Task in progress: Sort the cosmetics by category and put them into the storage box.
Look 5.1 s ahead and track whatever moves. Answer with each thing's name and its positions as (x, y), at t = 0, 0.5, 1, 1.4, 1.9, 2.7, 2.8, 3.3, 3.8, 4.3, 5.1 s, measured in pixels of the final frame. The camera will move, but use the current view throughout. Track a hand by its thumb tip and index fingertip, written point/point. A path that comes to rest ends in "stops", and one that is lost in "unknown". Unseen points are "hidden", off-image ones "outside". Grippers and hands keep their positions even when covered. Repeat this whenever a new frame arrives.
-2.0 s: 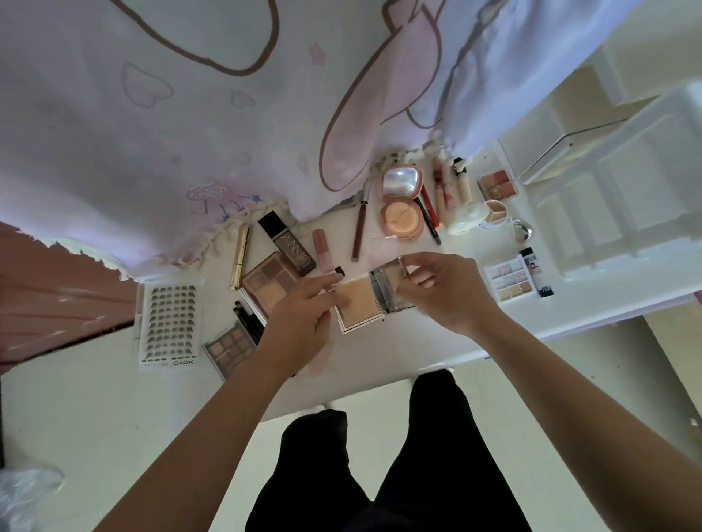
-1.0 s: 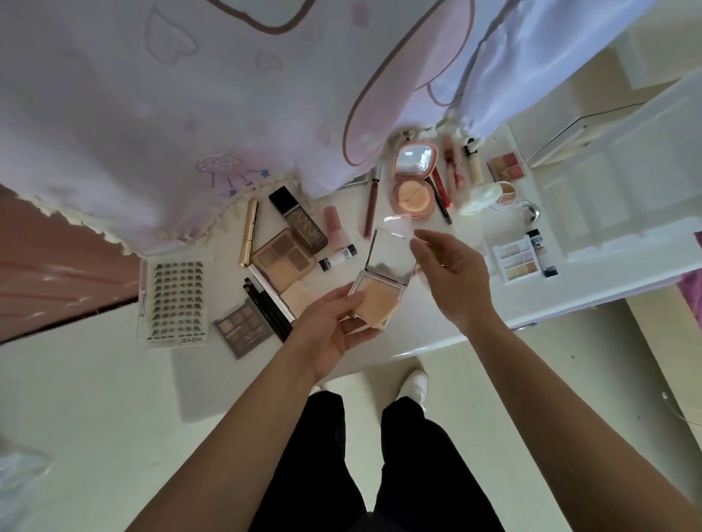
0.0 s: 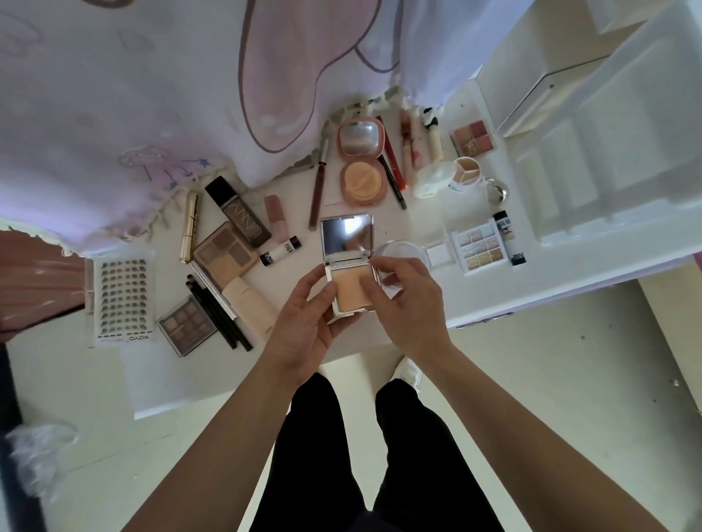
square silver powder compact: (351, 273) (344, 278) (348, 298) (323, 290) (315, 258) (341, 251) stops
rectangular mirrored powder compact: hidden hidden hidden hidden hidden hidden hidden (293, 165) (271, 168) (282, 183) (308, 196)
left hand: (334, 287)/(337, 266) (337, 284)/(327, 260) (330, 284)/(325, 284) (295, 290)/(295, 291) (300, 279)/(294, 297) (314, 280)/(304, 269) (298, 289)/(285, 263) (269, 281)/(262, 244) (251, 281)/(249, 244) (247, 280)/(244, 247) (266, 257)/(277, 228)
right hand: (367, 276)/(371, 258) (360, 280)/(368, 264) (364, 293)/(368, 280) (372, 291)/(370, 288) (357, 301)/(362, 280) (371, 303)/(364, 306) (363, 291)/(356, 291) (300, 185)/(301, 179) (293, 195)/(289, 168) (287, 206)/(301, 170) (329, 198)/(335, 198)

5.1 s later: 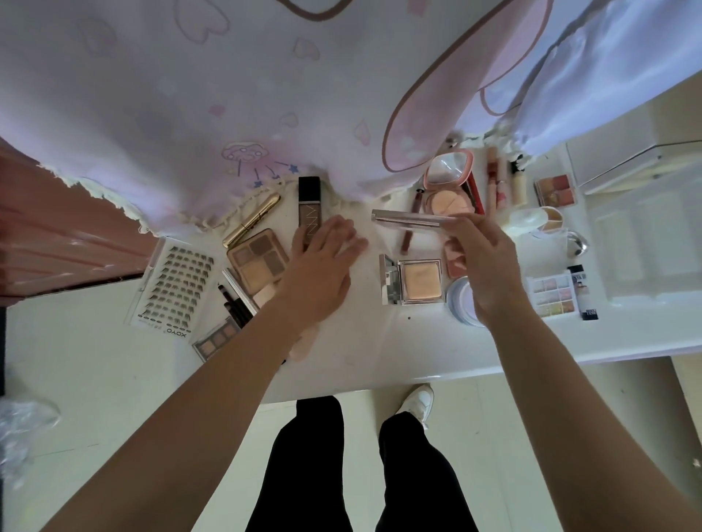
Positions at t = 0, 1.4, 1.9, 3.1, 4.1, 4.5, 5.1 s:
rectangular mirrored powder compact: (415, 220) (393, 280) (398, 284) (385, 282) (406, 270) (401, 268) (399, 265)
left hand: (341, 270)/(355, 243) (386, 282)/(369, 239) (400, 290)/(382, 260) (396, 270)/(377, 251) (394, 260)/(381, 226) (401, 273)/(400, 245) (355, 258)/(365, 258)
right hand: (440, 226)/(442, 227) (422, 330)/(425, 289) (420, 337)/(418, 288) (396, 347)/(392, 294) (422, 288)/(406, 260) (430, 278)/(400, 250) (451, 251)/(436, 286)

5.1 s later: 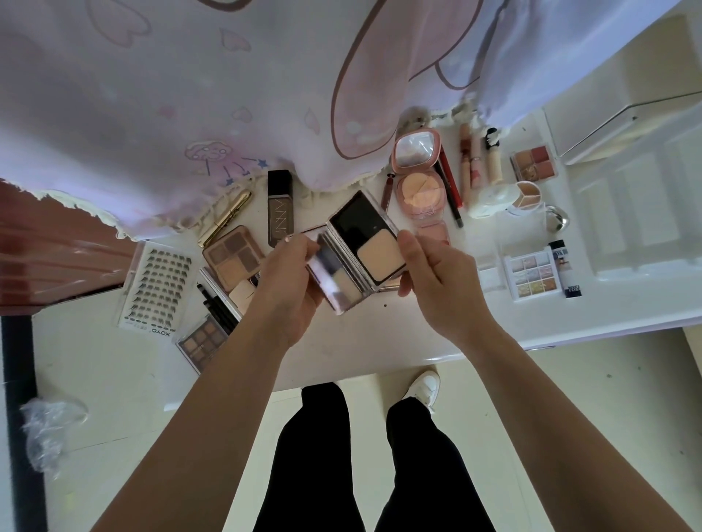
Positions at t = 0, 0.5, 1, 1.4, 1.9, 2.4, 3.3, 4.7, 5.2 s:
rectangular mirrored powder compact: (355, 253) (357, 242) (313, 214) (323, 208) (353, 207) (345, 207) stops
pink lip gloss tube: hidden hidden hidden (297, 259) (297, 259) (297, 259) (264, 267) (177, 356) (92, 326)
left hand: (315, 249)/(324, 248) (331, 245)/(331, 234) (273, 184)/(288, 193) (305, 173)/(313, 185) (329, 188)/(337, 188) (274, 207)/(255, 198) (237, 243)/(252, 248) (83, 311)/(159, 327) outside/(53, 308)
right hand: (407, 236)/(398, 272) (398, 255)/(375, 269) (392, 210)/(374, 215) (346, 262)/(352, 244) (345, 266)/(358, 247) (328, 227)/(333, 214) (270, 279)/(283, 269) (172, 405)/(215, 328) (123, 321)/(149, 297)

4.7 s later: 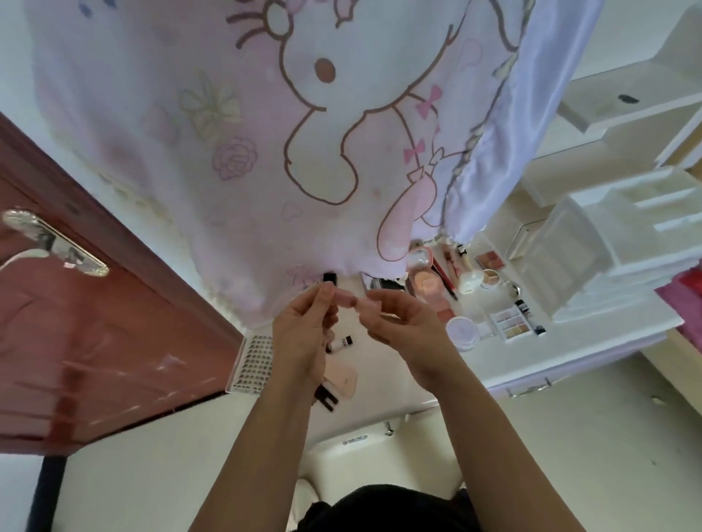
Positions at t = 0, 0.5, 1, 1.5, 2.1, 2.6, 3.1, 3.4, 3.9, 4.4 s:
pink lip gloss tube: (355, 302) (316, 297) (332, 299) (362, 315) (369, 323) (384, 326) stops
small white tube with black ends: (339, 344) (339, 344) (339, 344) (339, 344) (339, 344) (339, 344) (339, 344) (346, 349) (340, 355) (321, 346)
left hand: (331, 283)/(347, 294) (295, 281)/(311, 291) (316, 289)/(331, 296) (360, 337)/(360, 323) (374, 346)/(374, 345) (392, 338)/(392, 348) (341, 355)/(332, 339) (341, 349)/(342, 342) (337, 357)/(332, 344) (305, 337)/(313, 337)
right hand: (362, 309)/(364, 296) (343, 285)/(336, 291) (357, 300)/(360, 295) (382, 313)/(383, 301) (409, 325)/(411, 317) (424, 395)/(427, 366) (425, 396)/(426, 364) (421, 398)/(428, 369) (367, 336)/(353, 351) (327, 354)/(329, 352)

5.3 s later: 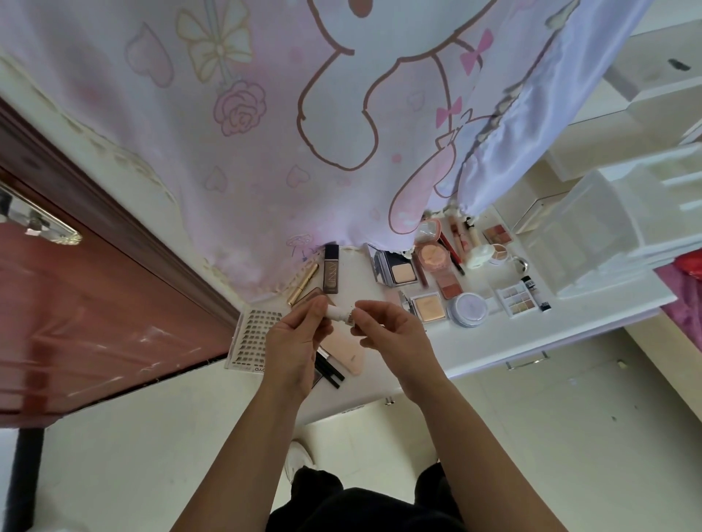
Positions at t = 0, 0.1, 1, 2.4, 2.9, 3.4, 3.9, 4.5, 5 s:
small white tube with black ends: (340, 315) (341, 314) (369, 325) (378, 307) stops
flat peach cosmetic bottle: (343, 351) (343, 351) (343, 351) (343, 351) (349, 348) (355, 313) (355, 305) (353, 315) (360, 323)
peach bottle cap: (324, 331) (324, 331) (324, 331) (324, 331) (338, 331) (330, 294) (322, 293) (323, 311) (323, 300)
left hand: (322, 303)/(327, 298) (323, 301)/(326, 295) (364, 337)/(365, 324) (315, 342)/(309, 338) (302, 382)/(299, 369) (324, 287)/(336, 310) (315, 261)/(330, 293) (319, 269)/(326, 314) (318, 263)/(328, 313)
right hand: (354, 314)/(355, 305) (358, 311)/(358, 306) (384, 319)/(383, 296) (388, 364)/(398, 340) (351, 365)/(357, 353) (365, 326)/(359, 334) (375, 316)/(366, 327) (370, 300)/(355, 323) (362, 342)/(366, 327)

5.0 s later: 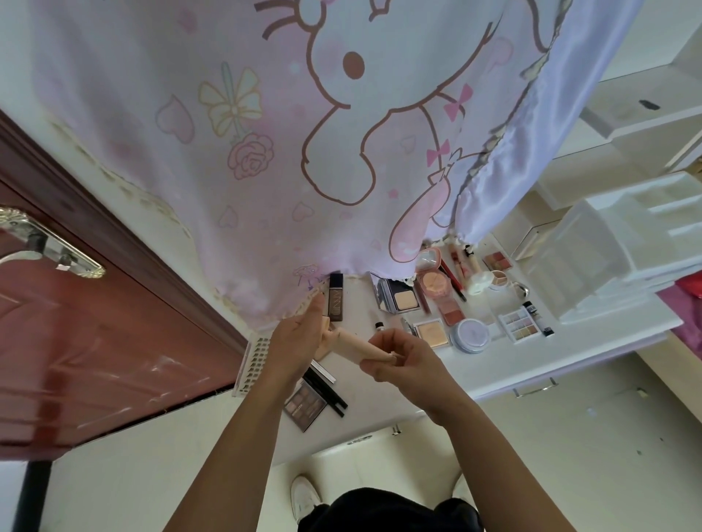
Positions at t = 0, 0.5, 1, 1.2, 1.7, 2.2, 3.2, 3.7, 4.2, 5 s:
flat peach cosmetic bottle: (360, 349) (362, 340) (389, 351) (406, 373) (451, 370) stops
peach bottle cap: (325, 327) (326, 325) (329, 322) (346, 340) (398, 375) (403, 370) (403, 370) (403, 370) (403, 370) hidden
black makeup pencil: (328, 389) (328, 389) (328, 389) (328, 389) (328, 389) (328, 389) (326, 385) (308, 354) (310, 343) (293, 331)
left hand: (319, 292)/(329, 339) (321, 295)/(325, 335) (326, 315)/(330, 317) (343, 337)/(343, 335) (395, 370)/(394, 374) (392, 367)/(389, 369) (299, 410)/(297, 399) (292, 332)/(299, 327) (297, 330)/(303, 327) (266, 303)/(273, 310)
right hand: (362, 367)/(365, 352) (368, 353)/(369, 334) (393, 361)/(394, 347) (411, 383)/(410, 373) (464, 372)/(471, 363) (467, 371)/(474, 361) (337, 401)/(341, 400) (330, 373)/(320, 378) (334, 349)/(328, 363) (349, 361)/(340, 366)

